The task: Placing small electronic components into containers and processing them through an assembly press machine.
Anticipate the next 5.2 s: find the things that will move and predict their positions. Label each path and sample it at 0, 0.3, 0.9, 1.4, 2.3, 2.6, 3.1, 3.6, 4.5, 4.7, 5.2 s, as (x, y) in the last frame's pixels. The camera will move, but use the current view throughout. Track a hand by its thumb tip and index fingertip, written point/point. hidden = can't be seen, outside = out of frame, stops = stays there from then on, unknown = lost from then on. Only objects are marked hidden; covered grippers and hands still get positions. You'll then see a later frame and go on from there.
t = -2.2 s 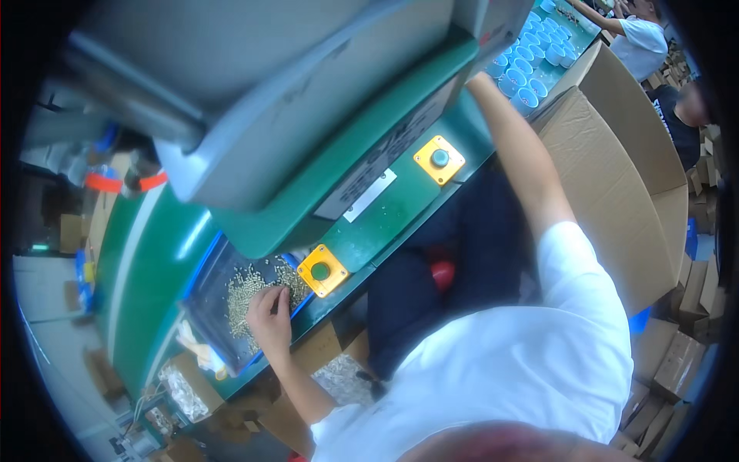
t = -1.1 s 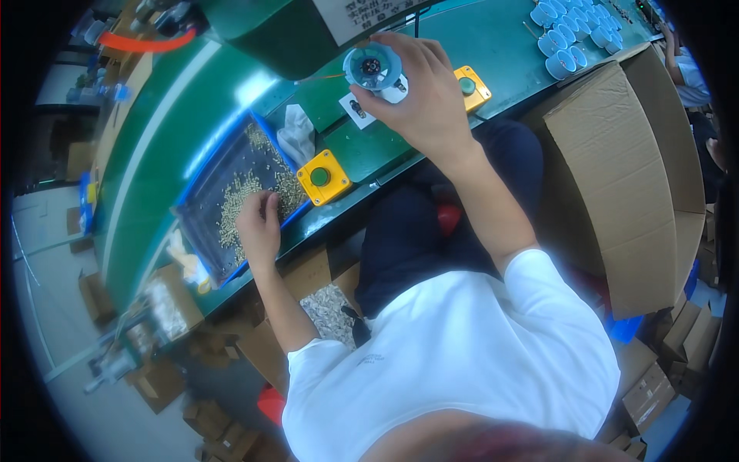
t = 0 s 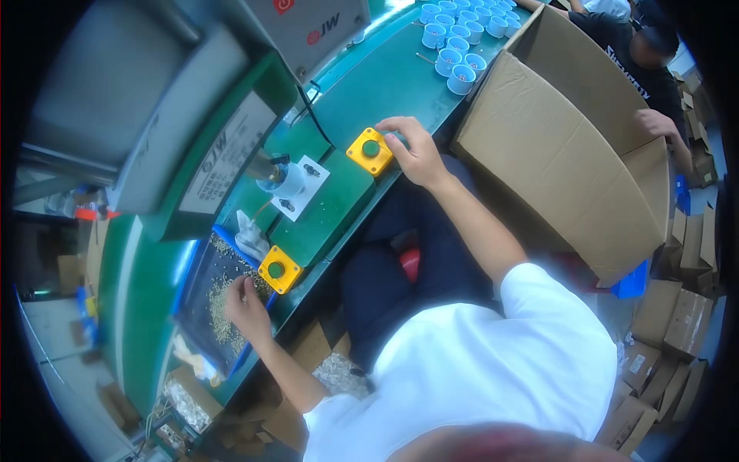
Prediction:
light blue plastic cup with wire: (281, 178) (281, 178) (281, 178) (281, 178) (281, 178) (281, 178) (281, 178) (281, 178) (286, 168) (275, 229) (247, 272)
left hand: (246, 282)/(245, 280) (249, 279)/(244, 274) (244, 252)/(239, 249) (278, 170)/(266, 167) (284, 262)/(278, 256) (269, 272)/(265, 268) (249, 297)/(247, 294) stops
right hand: (388, 139)/(382, 128) (385, 148)/(376, 135) (381, 161)/(373, 141) (381, 165)/(372, 141) (383, 166)/(373, 146) (381, 160)/(371, 146) (383, 153)/(371, 142) (383, 150)/(372, 140) (297, 171)/(295, 134) (293, 215)/(277, 185) (288, 254)/(267, 245)

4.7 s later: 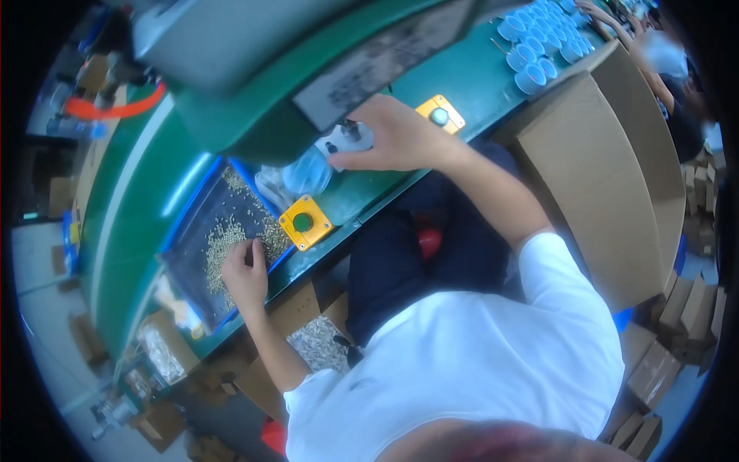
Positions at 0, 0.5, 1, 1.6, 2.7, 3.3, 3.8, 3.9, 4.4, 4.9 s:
light blue plastic cup with wire: (307, 173) (259, 216) (249, 179) (496, 159) hidden hidden hidden hidden hidden hidden
light blue plastic cup with wire: (521, 31) (521, 31) (521, 31) (521, 31) (521, 31) (510, 31) (445, 68) stops
light blue plastic cup with wire: (530, 79) (530, 79) (530, 79) (530, 79) (530, 79) (530, 79) (530, 79) (530, 79) (528, 92) (504, 93)
right hand: (343, 163)/(333, 125) (331, 206)/(311, 191) (251, 186)/(233, 172) (503, 162)/(500, 137) (368, 23)/(393, 9) (506, 28)/(517, 21) (466, 28)/(476, 16) (508, 48)/(519, 27) (509, 69)/(515, 44) (511, 42)/(519, 31)

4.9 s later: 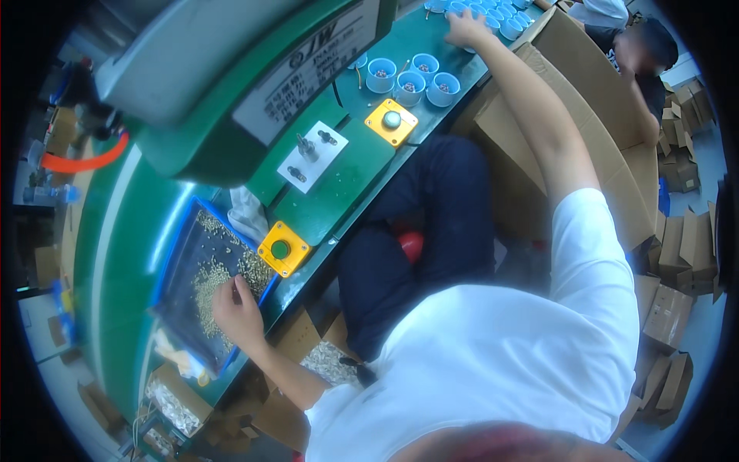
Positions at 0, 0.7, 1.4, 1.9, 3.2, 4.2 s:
light blue plastic cup with wire: (424, 68) (424, 68) (424, 68) (424, 68) (424, 68) (347, 120)
light blue plastic cup with wire: (457, 14) (437, 36) (440, 18) (440, 18) hidden hidden
left hand: (237, 277)/(235, 280) (236, 276)/(234, 280) (235, 291)/(234, 296) (234, 268)/(233, 272) (234, 303)/(232, 306) (225, 299)/(221, 295)
right hand: (448, 32)/(454, 19) (421, 35)/(418, 30) (434, 8)/(435, 0) (450, 2)/outside (408, 25)/(430, 17) (340, 148)/(355, 90)

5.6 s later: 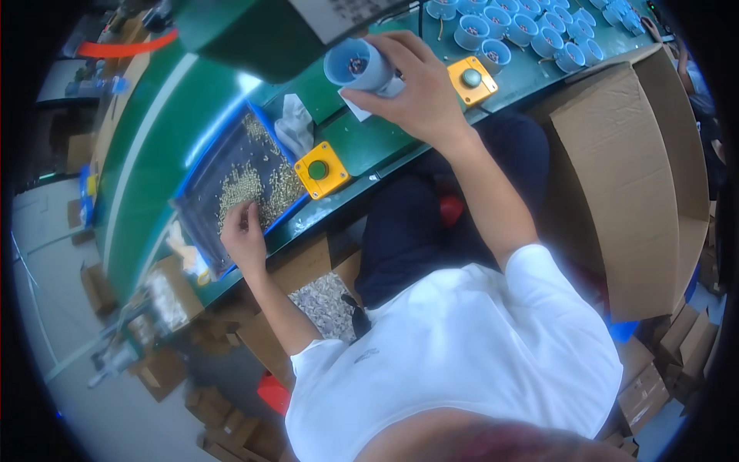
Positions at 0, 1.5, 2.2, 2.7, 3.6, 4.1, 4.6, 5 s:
light blue plastic cup with wire: (539, 63) (539, 63) (539, 63) (539, 63) hidden hidden (517, 190) (519, 97)
left hand: (253, 208)/(250, 206) (302, 166)/(296, 159) (336, 145)/(331, 140) (434, 159)/(428, 149) (302, 185)/(298, 178) (362, 237)/(362, 232) (329, 94)/(326, 83) (358, 57)/(354, 47)
right hand: (350, 95)/(367, 42) (447, 79)/(453, 78) (512, 239)/(509, 233) (487, 279)/(482, 278) (512, 260)/(508, 265) (520, 273)/(520, 272) (504, 175)/(525, 143) (495, 95)/(512, 65)

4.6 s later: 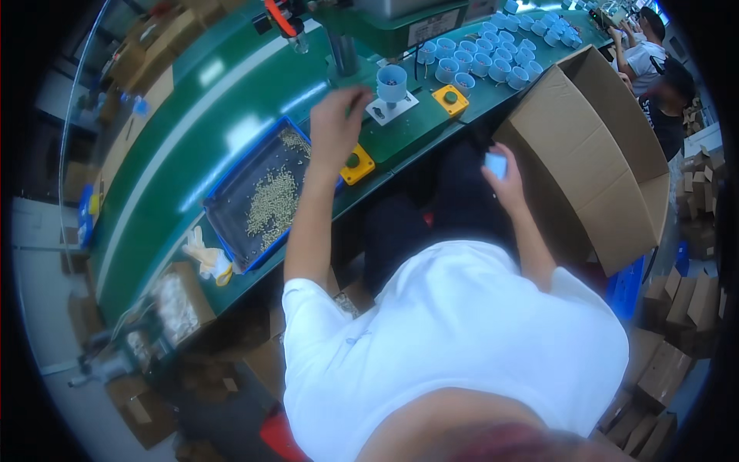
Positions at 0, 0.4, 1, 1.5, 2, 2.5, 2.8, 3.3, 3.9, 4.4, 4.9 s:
light blue plastic cup with wire: (495, 166) (487, 100) (492, 99) (478, 102) (482, 102) (458, 80) hidden hidden hidden hidden (421, 73)
left hand: (368, 98)/(366, 91) (383, 80)/(379, 74) (379, 86)/(370, 81) (357, 128)/(355, 121) (339, 174)/(335, 170) (312, 182)/(304, 177) (314, 180)/(308, 178) (319, 179)/(314, 179) (309, 176)/(304, 176) (313, 180)/(306, 179) (286, 199)/(281, 195)
right hand: (484, 169)/(496, 144) (469, 108)/(479, 86) (468, 112)/(474, 89) (460, 118)/(457, 99) (459, 121)/(455, 105) (432, 87)/(427, 65) (405, 101)/(412, 67) (400, 103)/(397, 77) (447, 24)/(450, 12) (452, 22)/(456, 13) (385, 98)/(419, 60)

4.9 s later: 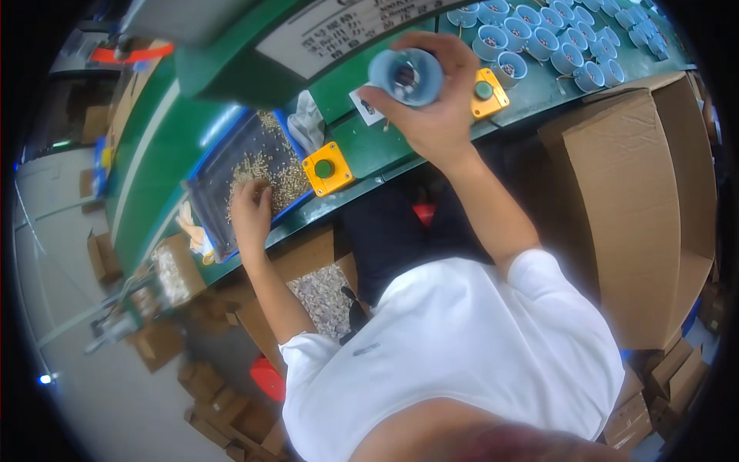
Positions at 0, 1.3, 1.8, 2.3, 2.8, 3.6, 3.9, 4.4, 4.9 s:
light blue plastic cup with wire: (405, 76) (382, 83) (379, 74) stops
left hand: (267, 187)/(262, 181) (264, 192)/(249, 173) (250, 189)/(247, 187) (233, 199)/(231, 196) (320, 173)/(312, 161) (283, 136)/(269, 139) (308, 131)/(301, 127) (324, 102)/(323, 93) (390, 60)/(376, 50)
right hand: (362, 97)/(422, 38) (342, 93)/(371, 39) (481, 94)/(484, 76) (466, 102)/(466, 90) (469, 100)/(473, 86) (434, 92)/(446, 91) (446, 83)/(457, 80) (463, 76)/(469, 69) (459, 76)/(462, 70)

